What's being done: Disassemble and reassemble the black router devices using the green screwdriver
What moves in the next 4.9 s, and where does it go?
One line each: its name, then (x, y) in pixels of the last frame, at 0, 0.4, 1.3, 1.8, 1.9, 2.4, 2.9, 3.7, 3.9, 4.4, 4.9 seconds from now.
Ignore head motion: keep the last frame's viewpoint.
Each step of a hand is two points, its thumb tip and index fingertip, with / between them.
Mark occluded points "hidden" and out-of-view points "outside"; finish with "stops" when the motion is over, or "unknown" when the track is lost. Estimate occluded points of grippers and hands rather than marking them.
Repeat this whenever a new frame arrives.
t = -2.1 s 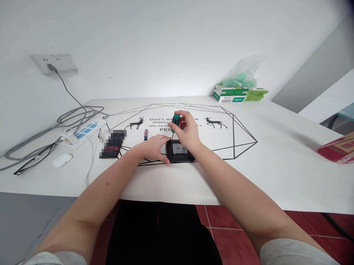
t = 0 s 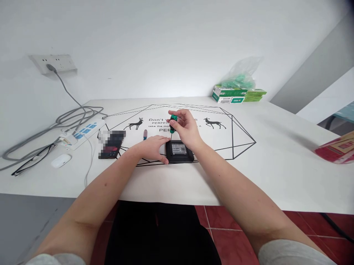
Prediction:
green and black screwdriver: (173, 126) (171, 125) (172, 125) (172, 125) (172, 125) (171, 125) (190, 119) (196, 130) (197, 132) (201, 139) (201, 139)
black router box: (180, 152) (180, 152) (179, 152) (180, 151) (179, 151) (180, 151) (180, 151) (180, 151) (180, 152) (175, 147) (167, 137)
left hand: (169, 164)/(171, 141) (170, 164)/(171, 142) (170, 164)/(171, 141) (169, 164)/(171, 140) (169, 164)/(171, 141) (169, 164)/(171, 141) (169, 165)/(170, 139) (169, 164)/(171, 140) (169, 164)/(171, 140) (167, 159)/(167, 138) (168, 155)/(167, 137)
right hand: (170, 121)/(174, 116) (169, 124)/(170, 116) (169, 124)/(170, 115) (168, 125)/(169, 116) (167, 126)/(169, 116) (169, 125)/(169, 115) (186, 118)/(187, 110) (180, 138)/(187, 139) (177, 139)/(185, 141) (171, 136)/(179, 135) (165, 135)/(164, 126)

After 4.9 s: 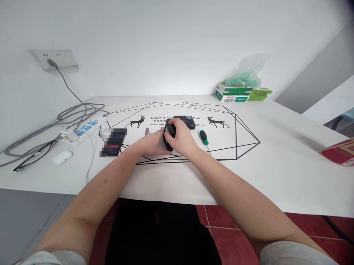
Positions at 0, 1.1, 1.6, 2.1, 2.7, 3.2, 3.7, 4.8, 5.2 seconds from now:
green and black screwdriver: (204, 138) (204, 138) (204, 138) (204, 138) (204, 138) (204, 138) (204, 138) (204, 138) (213, 142)
black router box: (169, 135) (164, 132) (165, 126) (166, 121) stops
black router box: (185, 122) (185, 122) (185, 122) (185, 122) (185, 121) (184, 121) (186, 120) (167, 130) (173, 147)
left hand: (170, 153)/(169, 135) (159, 142)/(153, 125) (156, 134)/(154, 136) (159, 136)/(159, 130) (158, 134)/(158, 131) (152, 134)/(158, 132) (151, 135)/(148, 132) (169, 144)/(164, 119) (169, 162)/(176, 140)
right hand: (167, 133)/(167, 124) (167, 142)/(169, 135) (173, 134)/(172, 138) (170, 136)/(170, 128) (174, 131)/(175, 127) (175, 127)/(178, 124) (178, 125)/(186, 122) (175, 119)/(167, 130) (203, 139)/(207, 136)

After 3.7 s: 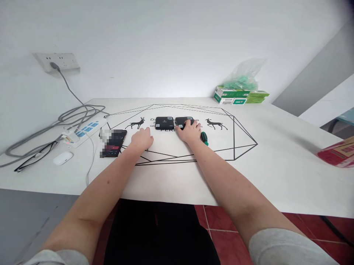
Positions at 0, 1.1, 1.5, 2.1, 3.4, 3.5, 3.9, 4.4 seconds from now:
green and black screwdriver: (205, 139) (205, 139) (211, 144) (182, 121) (180, 126) stops
black router box: (185, 122) (166, 132) (173, 148) stops
left hand: (151, 137)/(148, 134) (168, 146)/(164, 120) (168, 163)/(175, 141) stops
right hand: (177, 127)/(186, 124) (174, 120)/(166, 132) (201, 141)/(206, 137) (178, 122)/(178, 110) (182, 119)/(177, 116) (184, 119)/(177, 117) (175, 120)/(178, 118) (185, 115)/(176, 116)

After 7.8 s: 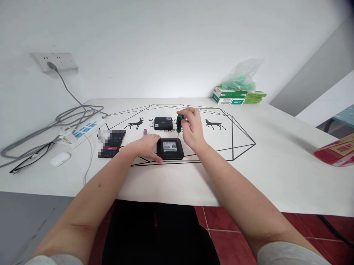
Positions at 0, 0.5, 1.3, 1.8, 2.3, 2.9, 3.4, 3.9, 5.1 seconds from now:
right hand: (185, 120)/(177, 114) (173, 122)/(179, 114) (185, 120)/(175, 114) (179, 121)/(181, 110) (178, 122)/(179, 112) (180, 121)/(181, 111) (178, 122)/(177, 113) (180, 122)/(176, 113) (181, 120)/(184, 109)

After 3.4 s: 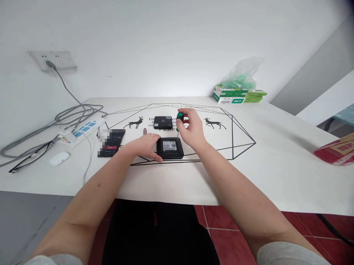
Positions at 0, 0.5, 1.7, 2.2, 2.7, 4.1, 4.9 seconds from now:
black router box: (170, 148) (170, 148) (170, 148) (170, 148) (170, 148) (179, 151) (179, 151)
left hand: (162, 162)/(163, 140) (162, 163)/(163, 140) (162, 163)/(163, 139) (163, 138)/(161, 141) (152, 129)/(156, 129) (171, 164)/(172, 142) (169, 165)/(171, 139)
right hand: (178, 121)/(176, 112) (180, 121)/(176, 112) (181, 119)/(184, 108) (179, 116)/(186, 109) (179, 117)/(185, 108) (177, 122)/(169, 113) (172, 123)/(172, 114)

